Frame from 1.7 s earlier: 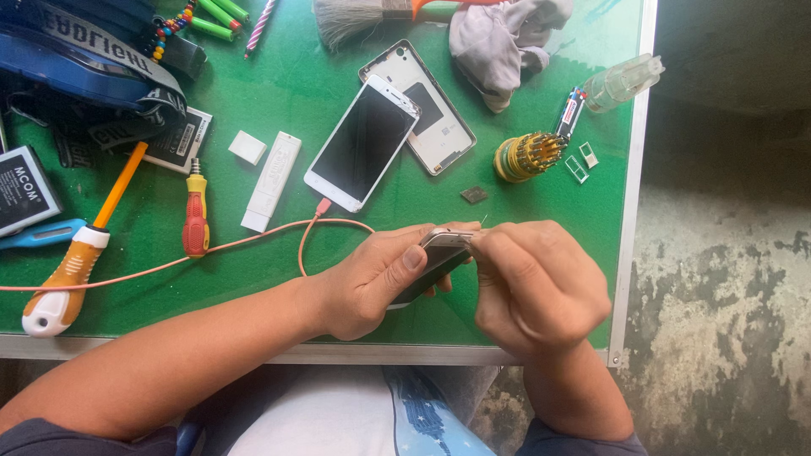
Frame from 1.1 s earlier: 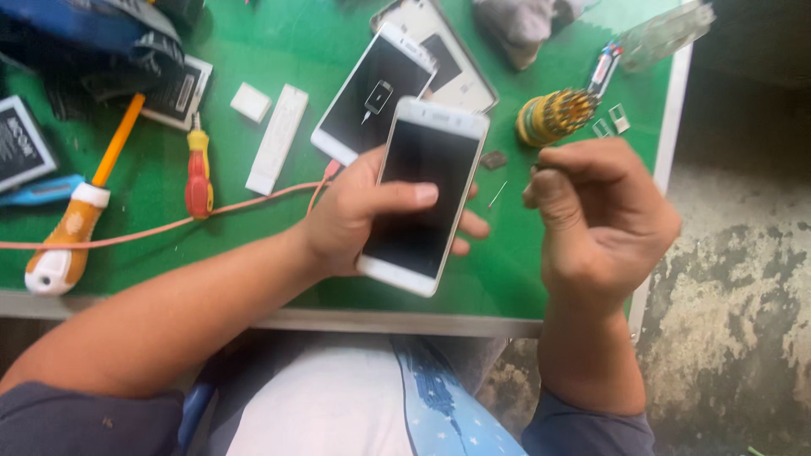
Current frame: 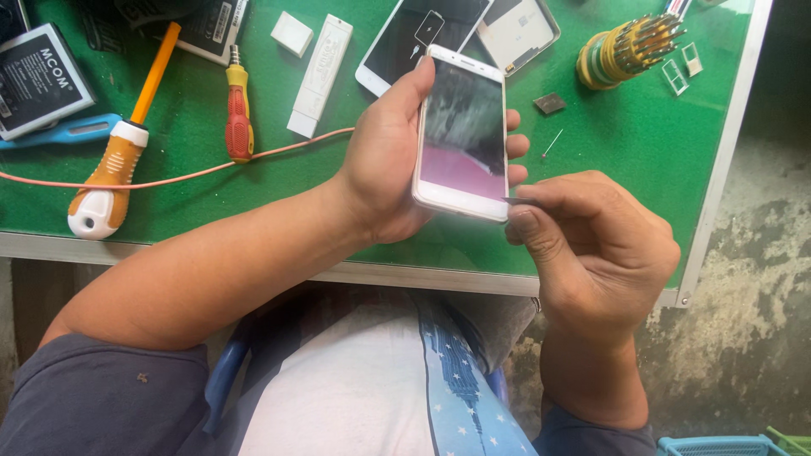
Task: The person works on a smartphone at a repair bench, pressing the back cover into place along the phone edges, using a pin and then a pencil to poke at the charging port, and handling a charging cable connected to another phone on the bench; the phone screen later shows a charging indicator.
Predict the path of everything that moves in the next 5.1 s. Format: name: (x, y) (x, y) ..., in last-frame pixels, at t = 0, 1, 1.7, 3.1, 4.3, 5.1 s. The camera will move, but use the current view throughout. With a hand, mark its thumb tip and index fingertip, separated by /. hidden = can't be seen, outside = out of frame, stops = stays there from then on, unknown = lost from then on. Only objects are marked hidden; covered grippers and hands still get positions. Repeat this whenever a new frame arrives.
white and gold smartphone: (463, 133) (488, 159) (488, 163) (486, 170) (482, 172) (471, 164)
small flat metal pry blade: (514, 200) (563, 174) (564, 180) (521, 227) hidden hidden
left hand: (421, 57)/(506, 95) (444, 88)/(516, 138) (449, 95)/(517, 147) (458, 97)/(510, 155) (455, 107)/(503, 157) (451, 108)/(488, 156)
right hand: (511, 203)/(524, 201) (558, 184)/(569, 178) (560, 189)/(571, 184) (519, 230)/(534, 218) (493, 222)/(507, 211) (480, 220)/(491, 216)

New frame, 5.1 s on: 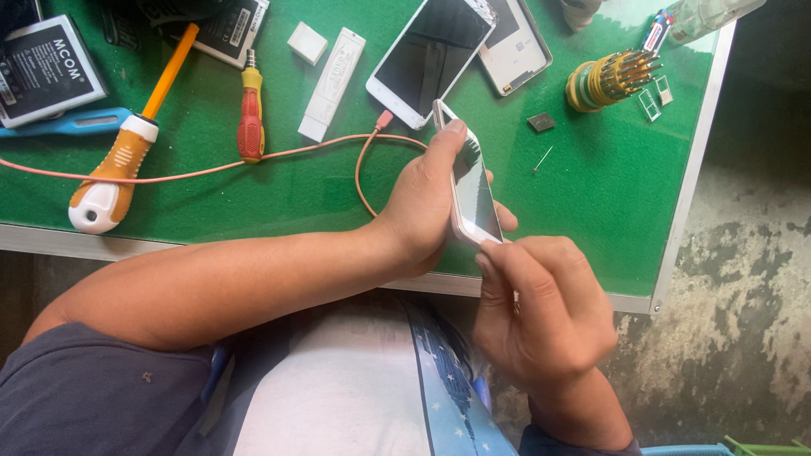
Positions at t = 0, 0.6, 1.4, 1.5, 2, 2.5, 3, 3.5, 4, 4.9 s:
left hand: (453, 122)/(486, 170) (472, 151)/(496, 183) (465, 161)/(483, 171) (464, 162)/(484, 172) (465, 165)/(484, 173) (467, 167)/(484, 176) (470, 171)/(488, 181) (463, 162)/(483, 166) (480, 178)/(500, 188) (478, 166)/(503, 168)
right hand: (486, 237)/(498, 235) (481, 242)/(493, 230) (472, 239)/(480, 234) (471, 241)/(479, 237) (467, 244)/(475, 234) (469, 246)/(479, 236) (475, 252)/(479, 240) (481, 251)/(481, 247) (470, 262)/(479, 254) (469, 261)/(475, 252)

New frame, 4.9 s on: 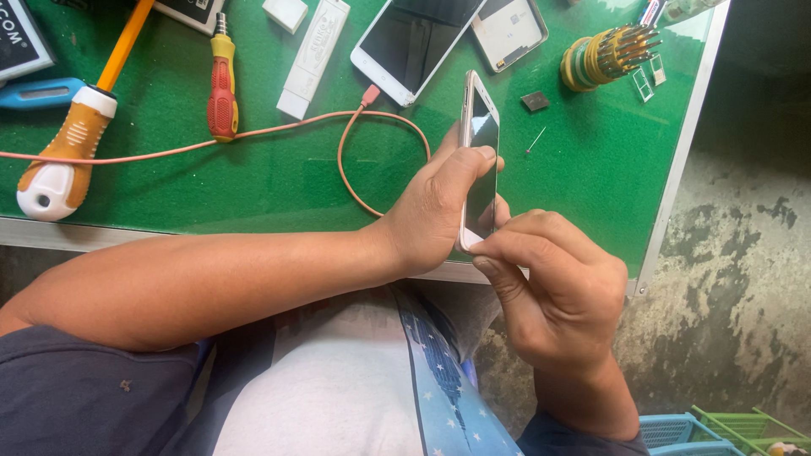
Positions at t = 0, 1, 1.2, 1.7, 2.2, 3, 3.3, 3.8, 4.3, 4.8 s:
white and gold smartphone: (480, 161) (483, 161) (482, 162) (486, 159) (481, 155) (482, 149) (478, 144) (484, 152) (478, 155) (474, 152)
left hand: (479, 149)/(502, 152) (479, 143)/(499, 166) (483, 143)/(500, 163) (483, 137)/(506, 154) (483, 147)/(502, 162) (481, 142)/(501, 132) (481, 135)/(499, 128) (480, 136)/(506, 158) (475, 137)/(495, 153) (476, 139)/(494, 133)
right hand: (471, 250)/(479, 241) (482, 257)/(487, 236) (480, 257)/(485, 239) (482, 243)/(493, 235) (477, 242)/(492, 236) (483, 240)/(490, 233) (492, 242)/(489, 236) (481, 255)/(494, 233) (480, 237)/(489, 231) (477, 235)/(487, 228)

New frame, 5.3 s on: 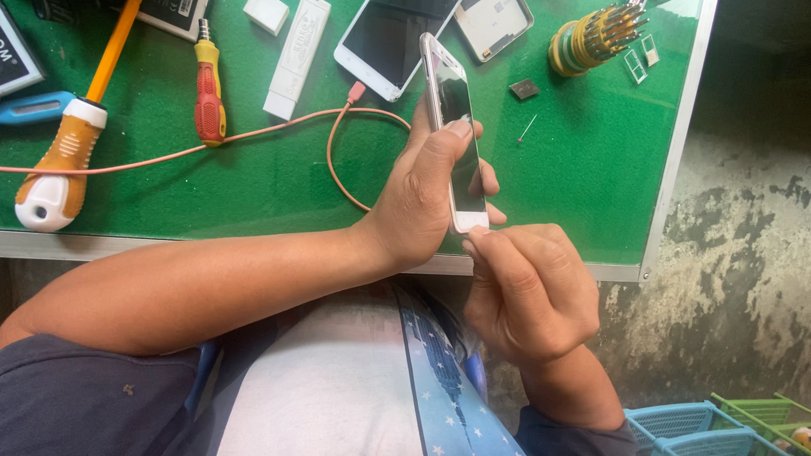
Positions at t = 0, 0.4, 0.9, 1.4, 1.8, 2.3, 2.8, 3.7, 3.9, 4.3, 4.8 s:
white and gold smartphone: (456, 134) (459, 137) (457, 134) (460, 135) (463, 127) (468, 141) (472, 143) (509, 170) (524, 162) stops
small flat metal pry blade: hidden hidden hidden hidden hidden (524, 229) (524, 183) hidden hidden hidden hidden
left hand: (458, 124)/(478, 116) (458, 124)/(479, 124) (457, 125)/(478, 122) (456, 122)/(480, 125) (450, 109)/(484, 129) (451, 110)/(494, 140) (451, 110)/(506, 142) (504, 155)/(535, 153) (519, 163)/(524, 140) (482, 228)/(501, 221) (485, 254)/(501, 235)
right hand: (475, 228)/(480, 227) (479, 227)/(479, 227) (478, 228)/(476, 228) (476, 223)/(483, 225) (495, 237)/(511, 239) (540, 235)/(527, 221) (527, 189)/(537, 175) (539, 208)/(512, 169) (544, 185)/(512, 165) (539, 195)/(516, 171) (538, 197)/(510, 177)

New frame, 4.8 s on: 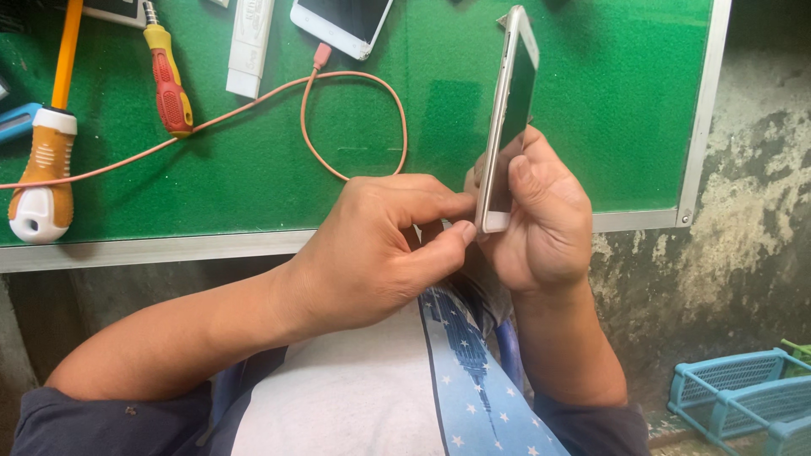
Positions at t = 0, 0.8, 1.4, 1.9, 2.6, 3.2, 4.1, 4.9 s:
white and gold smartphone: (508, 120) (482, 128) (510, 121) (514, 124) (531, 129) (567, 113) (551, 133) (537, 132)
left hand: (467, 232)/(486, 207) (473, 234)/(485, 205) (455, 215)/(473, 198) (455, 211)/(477, 187) (475, 221)/(485, 201) (483, 227)/(504, 184) (460, 212)/(490, 195) (487, 205)/(502, 176)
right hand: (529, 158)/(498, 138) (510, 163)/(473, 134) (522, 158)/(501, 133) (529, 161)/(510, 133) (538, 163)/(527, 129) (574, 139)/(550, 133) (556, 159)/(537, 138) (561, 133)/(529, 147)

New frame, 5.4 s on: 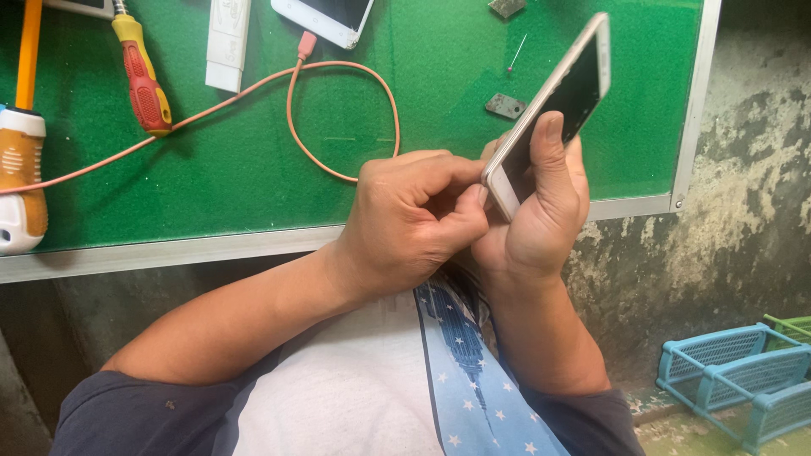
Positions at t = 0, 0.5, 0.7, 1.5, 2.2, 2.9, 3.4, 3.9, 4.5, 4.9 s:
white and gold smartphone: (547, 117) (544, 114) (545, 112) (536, 117) (541, 122) (550, 122) (546, 129) (539, 130) (481, 205) (485, 185)
left hand: (478, 193)/(493, 177) (479, 193)/(483, 172) (476, 188)/(484, 170) (472, 186)/(473, 181) (484, 225)/(472, 201) (476, 222)/(466, 200) (481, 212)/(465, 196) (466, 201)/(476, 162) (434, 188)/(448, 180) (449, 190)/(455, 187)
right hand: (559, 122)/(536, 123) (552, 121)/(530, 114) (554, 122)/(533, 112) (541, 123)/(526, 113) (541, 140)/(529, 122) (542, 142)/(539, 117) (542, 143)/(546, 104) (549, 151)/(546, 112) (467, 222)/(463, 123) (471, 199)/(465, 121)

